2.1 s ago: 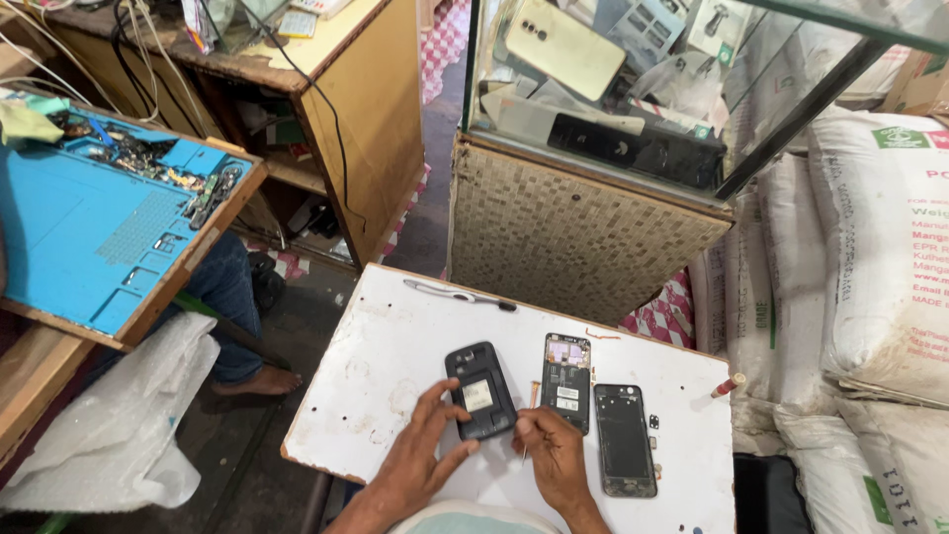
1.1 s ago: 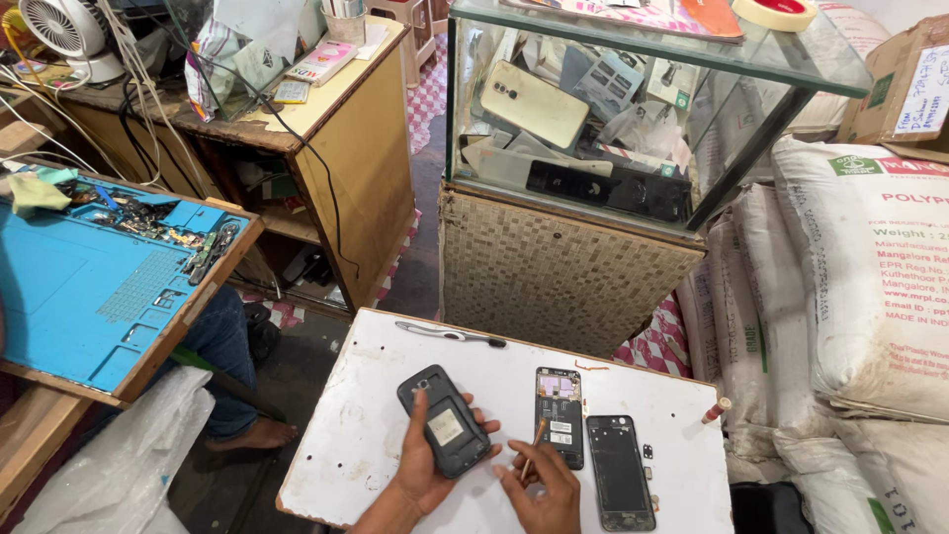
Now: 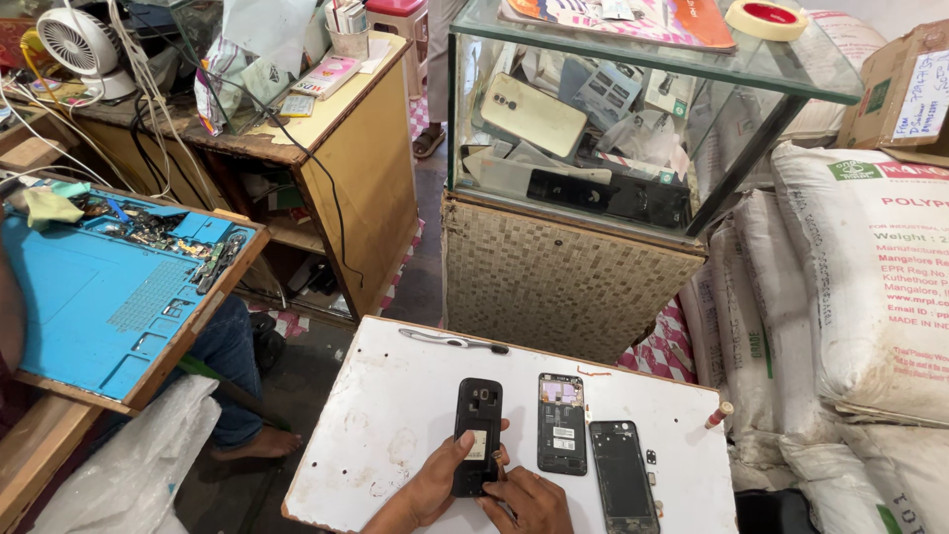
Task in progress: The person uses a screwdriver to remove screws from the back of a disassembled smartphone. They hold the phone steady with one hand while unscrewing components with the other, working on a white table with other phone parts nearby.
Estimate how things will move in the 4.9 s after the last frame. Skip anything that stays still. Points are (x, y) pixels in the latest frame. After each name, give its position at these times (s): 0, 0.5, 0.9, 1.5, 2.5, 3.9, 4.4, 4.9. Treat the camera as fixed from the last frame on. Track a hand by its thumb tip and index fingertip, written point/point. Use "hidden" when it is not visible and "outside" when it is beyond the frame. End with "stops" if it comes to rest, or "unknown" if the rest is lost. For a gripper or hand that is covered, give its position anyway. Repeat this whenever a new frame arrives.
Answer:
black smartphone with open battery bay: (476, 436) (483, 443) (484, 432) (450, 414) (445, 411) stops
small copper-handled screwdriver: (501, 469) (497, 473) (505, 462) (527, 442) (500, 445) stops
left hand: (465, 424)/(504, 426) (470, 423)/(511, 441) (461, 410)/(510, 429) (420, 396)/(480, 399) (420, 399)/(476, 395) (423, 400)/(473, 392) (429, 401)/(474, 391) (433, 400)/(475, 391)
right hand: (481, 503)/(491, 491) (478, 504)/(484, 495) (494, 494)/(492, 481) (523, 450)/(553, 407) (497, 454)/(518, 417) (502, 451)/(521, 415) (494, 455)/(515, 421) (491, 455)/(517, 418)

